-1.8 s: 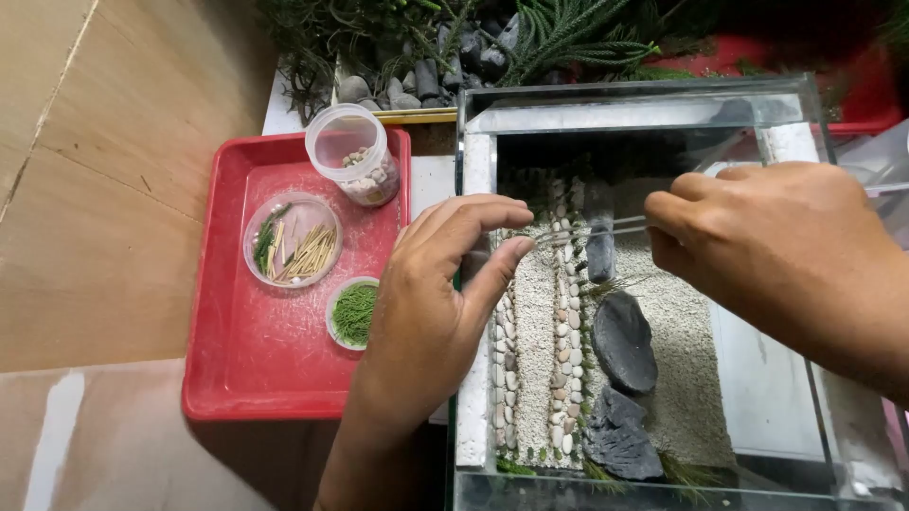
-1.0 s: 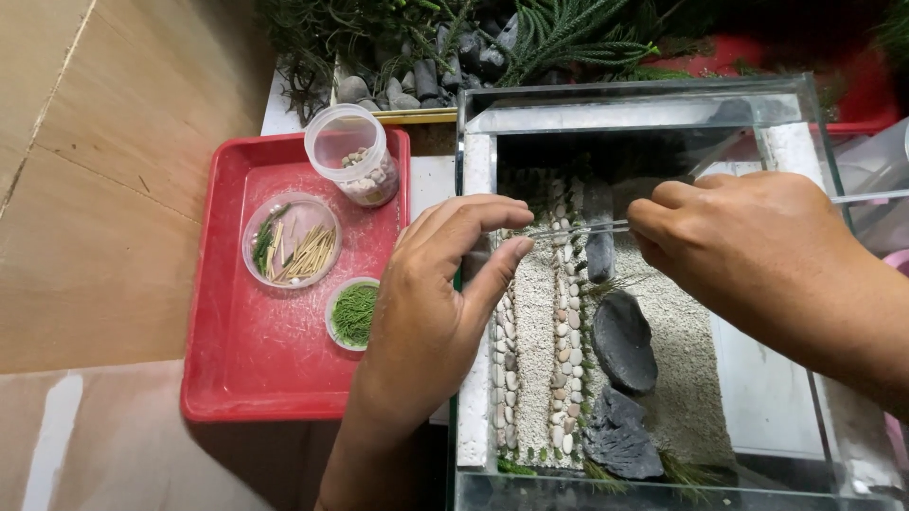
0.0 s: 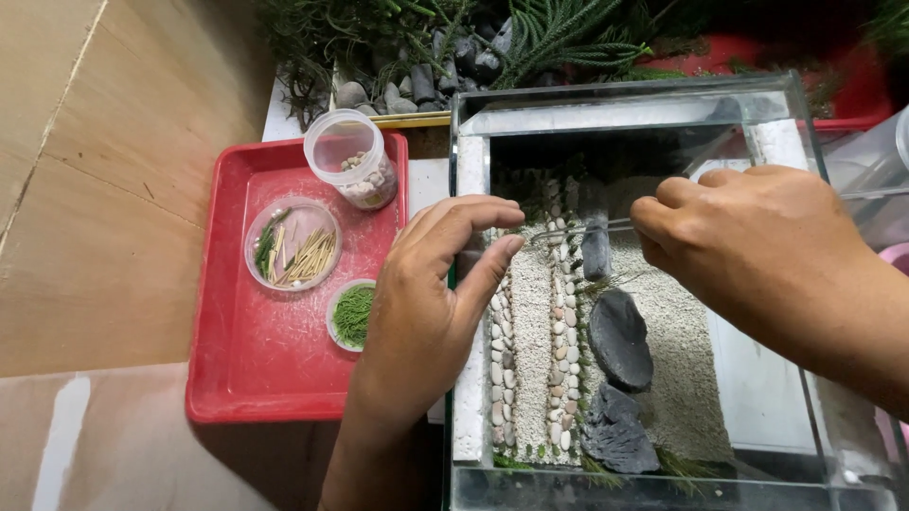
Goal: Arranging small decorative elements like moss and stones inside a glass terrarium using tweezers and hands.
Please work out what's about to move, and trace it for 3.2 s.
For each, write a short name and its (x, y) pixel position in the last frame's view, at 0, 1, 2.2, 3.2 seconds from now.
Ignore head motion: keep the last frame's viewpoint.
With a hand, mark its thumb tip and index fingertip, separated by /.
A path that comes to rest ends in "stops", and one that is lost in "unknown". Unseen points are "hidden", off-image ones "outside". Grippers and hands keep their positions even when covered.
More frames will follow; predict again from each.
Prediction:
long curved metal tweezers: (625, 224) (619, 239) (617, 239) (669, 226)
right hand: (656, 221)/(690, 253) (640, 234)/(681, 261) (666, 241)/(686, 264) (730, 226)/(735, 247)

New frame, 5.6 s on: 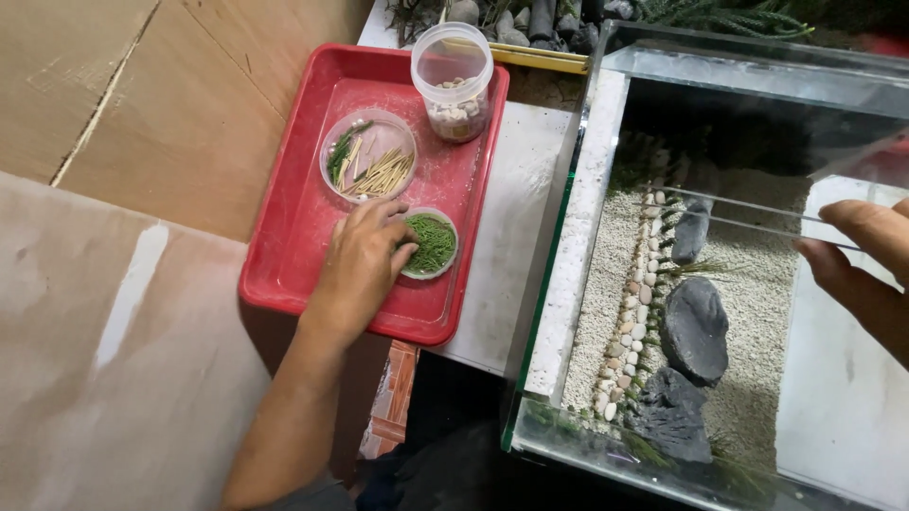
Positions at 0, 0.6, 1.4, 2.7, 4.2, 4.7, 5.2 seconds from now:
long curved metal tweezers: hidden (785, 221) (885, 201) (882, 202) (833, 239) (826, 228) (829, 225)
small dark green sprig: hidden (404, 226) hidden (733, 119) (695, 192) (680, 204) (678, 195)
left hand: (414, 251)/(411, 241) (408, 229)/(413, 228) (623, 129)/(590, 167) (697, 186)/(695, 154) (733, 168)/(714, 178) (728, 177)/(702, 187) (726, 177)/(704, 189)

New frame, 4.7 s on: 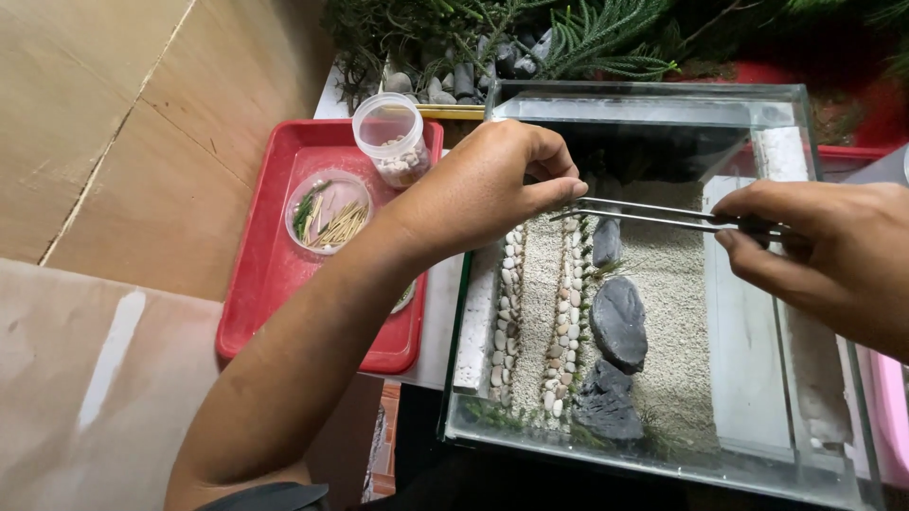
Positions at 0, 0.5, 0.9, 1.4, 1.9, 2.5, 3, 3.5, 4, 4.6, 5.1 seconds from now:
long curved metal tweezers: (689, 219) (690, 215) (691, 216) (690, 216) (693, 216) (646, 191) (638, 194) (634, 195) (631, 195) stops
left hand: (587, 187)/(575, 198) (587, 187)/(577, 199) (587, 189)/(579, 198) (587, 188)/(577, 201) (573, 144)/(576, 140) (550, 126)/(559, 103) (559, 133)/(569, 113) (558, 133)/(570, 115) stops
right hand: (722, 233)/(721, 221) (721, 229)/(721, 221) (721, 229)/(723, 227) (721, 227)/(722, 224) (721, 228)/(720, 225) (679, 189)/(699, 217) (663, 195)/(684, 214) (669, 192)/(680, 213) (673, 194)/(684, 217) stops

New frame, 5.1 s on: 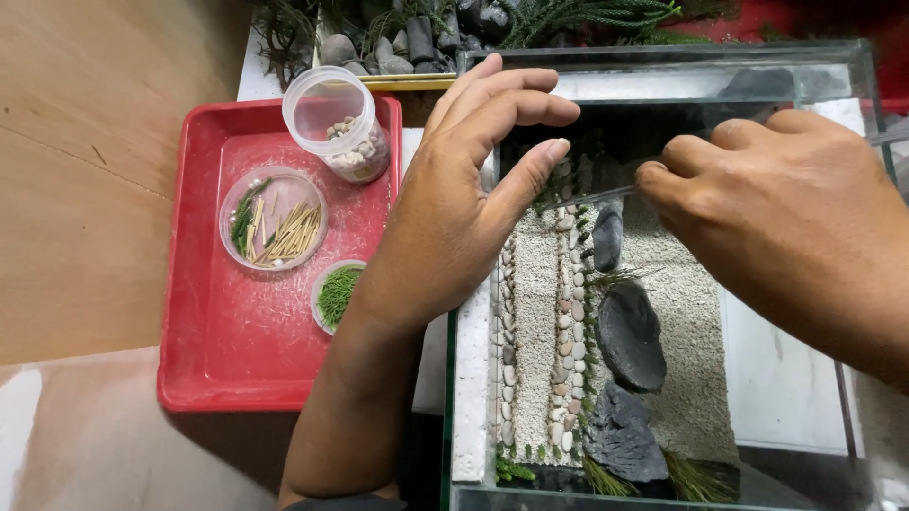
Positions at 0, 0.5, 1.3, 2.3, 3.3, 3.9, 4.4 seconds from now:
long curved metal tweezers: (629, 189) (624, 188) (624, 188) (629, 188) (634, 204) (655, 200) (661, 187)
right hand: (691, 187)/(694, 216) (684, 182)/(691, 214) (686, 188)/(689, 209) (697, 192)/(692, 209) (683, 200)/(705, 235) (690, 189)/(727, 233) (688, 178)/(727, 215)

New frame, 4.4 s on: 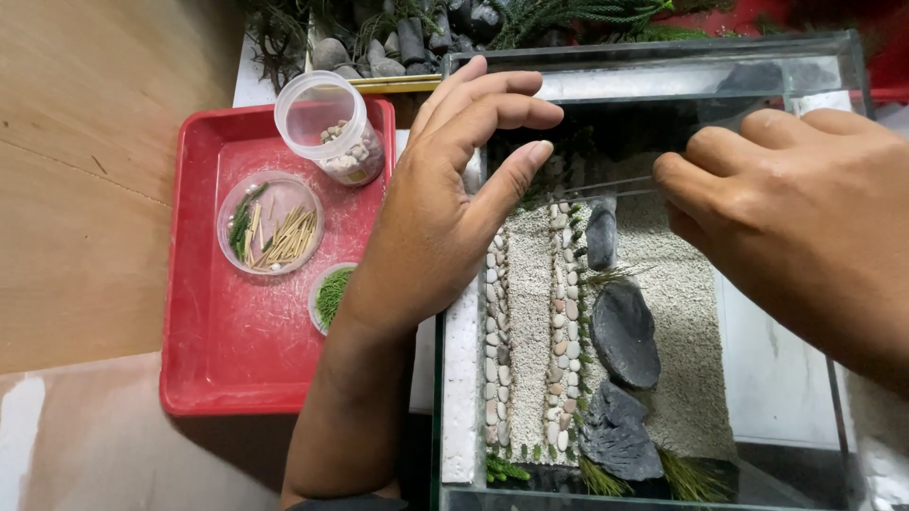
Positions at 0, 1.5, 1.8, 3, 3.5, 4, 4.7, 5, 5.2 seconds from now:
long curved metal tweezers: (646, 185) (645, 201) (626, 202) (654, 192) (641, 200) (660, 192) (687, 153) (689, 138) (688, 131)
left hand: (542, 149)/(555, 121) (544, 151)/(557, 122) (544, 151)/(557, 123) (546, 152)/(559, 123) (546, 149)/(559, 121) (536, 144)/(550, 116) (301, 305)/(301, 296) (318, 329)/(318, 319) (328, 323)/(321, 308)
right hand: (674, 175)/(713, 211) (670, 182)/(717, 229) (683, 198)/(690, 226) (681, 180)/(724, 225) (676, 198)/(709, 229) (686, 185)/(729, 222) (706, 166)/(714, 148) (718, 154)/(723, 130) (720, 146)/(720, 129)

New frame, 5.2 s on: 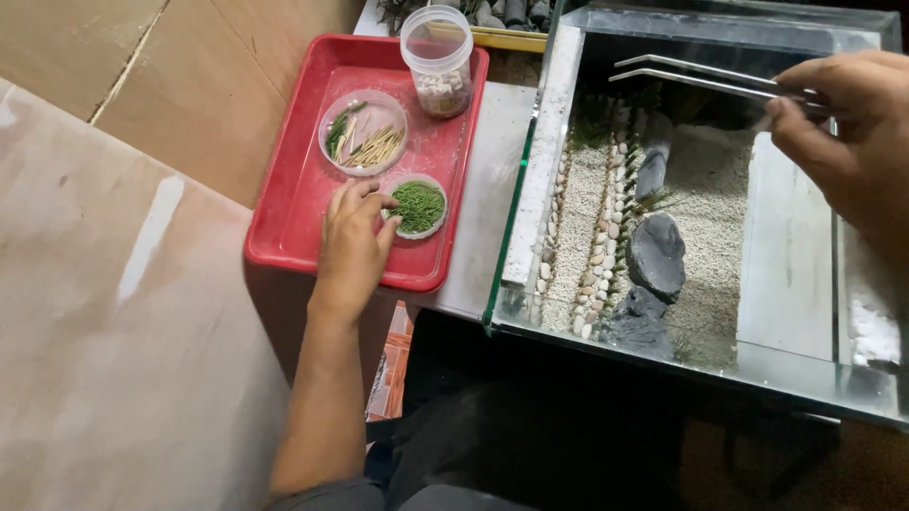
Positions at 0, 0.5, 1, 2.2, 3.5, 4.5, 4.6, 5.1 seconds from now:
long curved metal tweezers: (747, 85) (742, 89) (740, 89) (744, 93) (733, 112) (798, 133) stops
small bright green sprig: hidden hidden (398, 214) (394, 196) (393, 180) (623, 64) (628, 63) (632, 77)
left hand: (395, 221)/(393, 207) (407, 219)/(404, 213) (411, 221)/(405, 207) (395, 204)/(387, 204) (385, 173)/(381, 181) (600, 46)/(579, 69) (604, 48)/(576, 66) (613, 59)/(602, 74)
right hand: (773, 98)/(775, 86) (770, 103)/(770, 93) (768, 104)/(770, 92) (772, 104)/(771, 98) (754, 116)/(760, 104) (831, 143)/(851, 111) (828, 136)/(848, 111) (829, 134)/(850, 115)

